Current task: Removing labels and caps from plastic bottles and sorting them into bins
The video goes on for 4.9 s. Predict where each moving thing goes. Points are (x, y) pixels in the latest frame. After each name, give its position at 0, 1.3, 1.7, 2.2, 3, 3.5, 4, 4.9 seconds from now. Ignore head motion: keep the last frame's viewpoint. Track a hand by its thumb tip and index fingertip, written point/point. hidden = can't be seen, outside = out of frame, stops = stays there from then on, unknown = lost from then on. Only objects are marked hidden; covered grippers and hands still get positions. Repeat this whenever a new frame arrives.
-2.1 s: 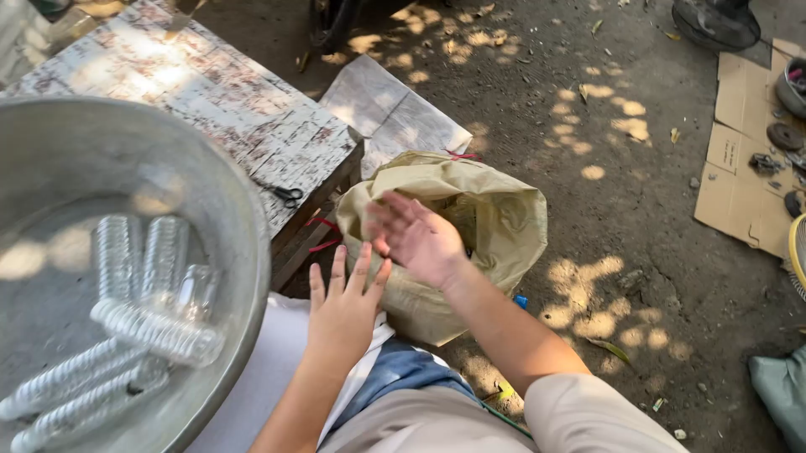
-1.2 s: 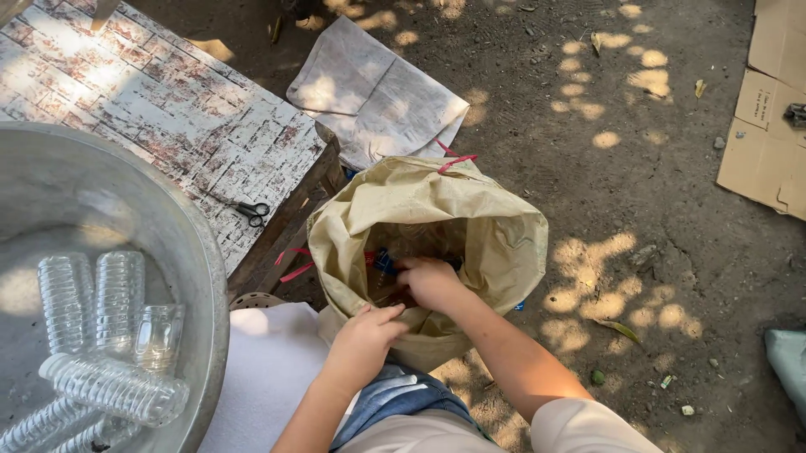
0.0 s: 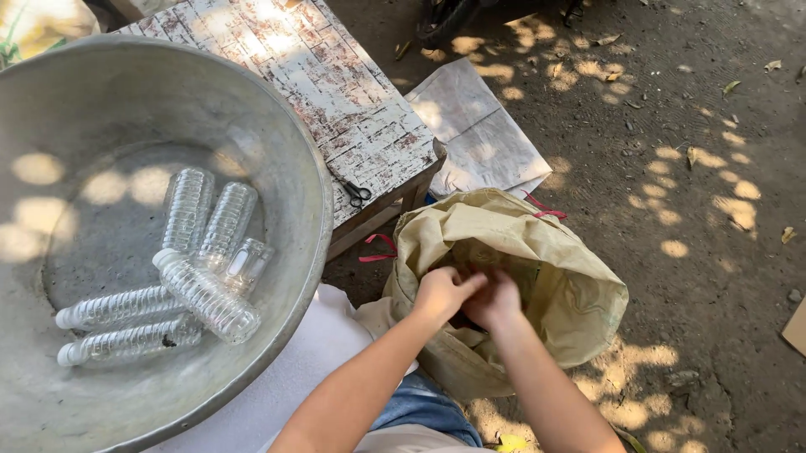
small Coca-Cola bottle with red cap and label: hidden hidden (484, 261) (509, 314) (403, 334) (219, 317) (158, 339) (169, 323)
left hand: (482, 276)/(460, 294) (473, 261)/(465, 250) (479, 283)/(479, 250) (521, 366)/(535, 346) (393, 367)/(390, 313) (225, 367)/(184, 315) (147, 372)/(136, 331) (156, 341)/(136, 316)
right hand: (497, 265)/(474, 263) (485, 256)/(475, 254) (485, 266)/(477, 261) (567, 338)/(543, 323) (439, 365)/(419, 306) (261, 326)/(248, 286) (183, 348)/(181, 307) (177, 338)/(184, 302)

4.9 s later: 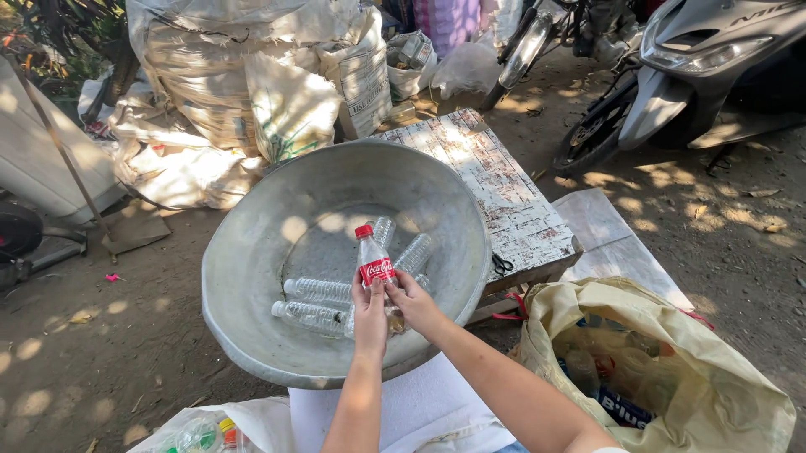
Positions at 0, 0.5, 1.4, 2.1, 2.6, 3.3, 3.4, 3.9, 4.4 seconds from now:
small Coca-Cola bottle with red cap and label: (378, 277) (385, 290) (386, 286) (508, 261) (484, 253) (480, 246) (484, 241) (515, 239) (464, 264)
black-handled scissors: (497, 260) (497, 260) (497, 260) (497, 260) hidden hidden hidden (543, 222) (486, 245)
left hand: (375, 281)/(357, 269) (397, 294)/(364, 279) (385, 287)/(375, 274) (523, 261)/(495, 248) (487, 247)/(474, 245) (486, 245)/(472, 244) (492, 240)/(474, 236) (514, 243)/(503, 222) (460, 269)/(452, 248)
right hand: (384, 285)/(384, 270) (401, 297)/(397, 274) (400, 287)/(396, 268) (532, 257)/(519, 251) (497, 252)/(492, 250) (490, 252)/(490, 255) (496, 248)/(493, 251) (540, 244)/(544, 239) (498, 267)/(491, 267)

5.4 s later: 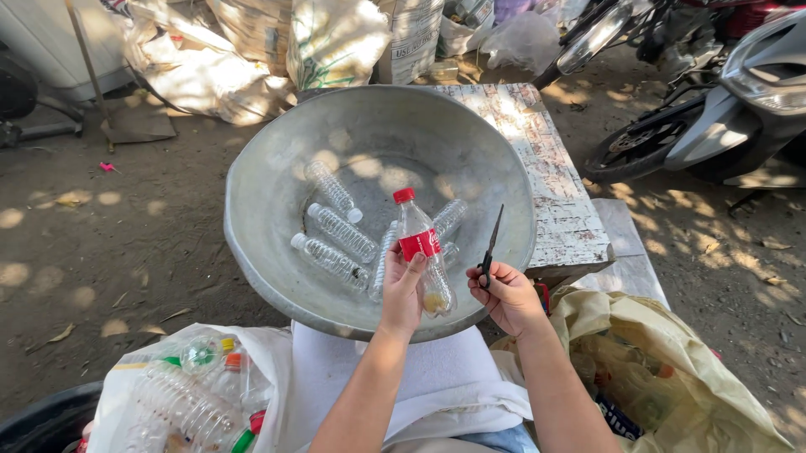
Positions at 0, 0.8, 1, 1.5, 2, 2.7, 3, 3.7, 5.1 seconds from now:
black-handled scissors: (490, 252) (469, 278) (458, 292) (444, 302) (446, 301) (444, 306) stops
left hand: (425, 255)/(408, 236) (422, 255)/(411, 242) (404, 253)/(404, 239) (399, 255)/(384, 229) (405, 257)/(382, 228) (405, 261)/(384, 233) stops
right hand: (483, 275)/(481, 272) (482, 305)/(465, 313) (475, 320)/(459, 332) (466, 335)/(455, 346) (472, 333)/(457, 344) (457, 339)/(454, 339) (444, 337)/(451, 336) (437, 332)/(452, 336) (438, 330)/(453, 337)

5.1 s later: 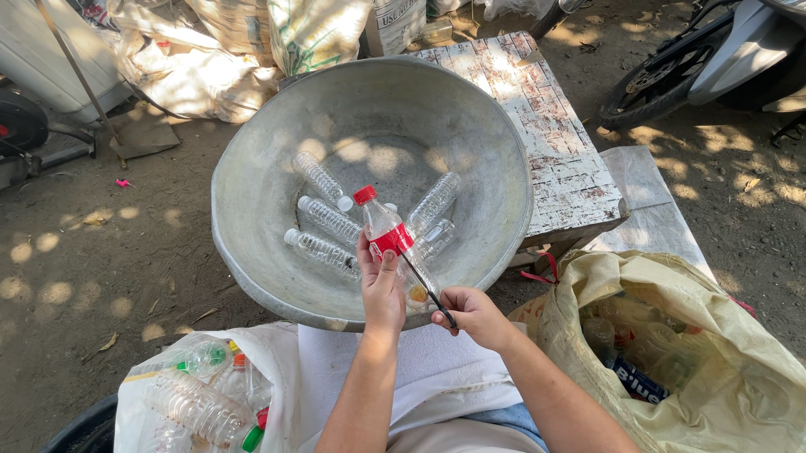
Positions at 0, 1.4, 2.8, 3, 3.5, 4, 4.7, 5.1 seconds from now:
left hand: (391, 254)/(367, 229) (395, 257)/(369, 231) (398, 258)/(376, 231) (395, 255)/(374, 229) (393, 255)/(375, 229) (400, 255)/(380, 229) (412, 259)/(380, 229) (398, 255)/(376, 227)

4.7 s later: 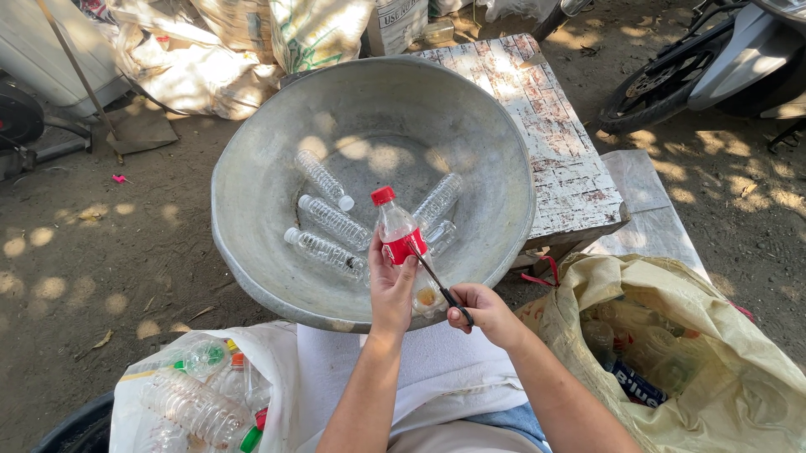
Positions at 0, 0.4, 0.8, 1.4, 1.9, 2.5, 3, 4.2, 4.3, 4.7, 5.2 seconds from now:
black-handled scissors: (440, 286) (439, 294) (440, 299) (433, 292) (432, 291) (440, 294) (440, 296) (442, 306) (441, 305) (436, 301) (435, 296)
left hand: (413, 259)/(381, 229) (399, 255)/(377, 227) (390, 254)/(370, 228) (397, 257)/(371, 230) (395, 257)/(371, 230) (394, 258)/(370, 232) (397, 258)/(373, 231) (387, 259)/(370, 233) (386, 259)/(371, 234) (390, 262)/(372, 234) (393, 263)/(372, 234)
right hand: (444, 314)/(460, 316) (445, 320)/(460, 323) (446, 325)/(462, 327) (444, 320)/(454, 324) (437, 316)/(447, 324) (449, 321)/(456, 327) (448, 321)/(454, 326) (449, 333)/(458, 336) (448, 331)/(458, 336) (446, 329)/(453, 333) (445, 324)/(448, 329)

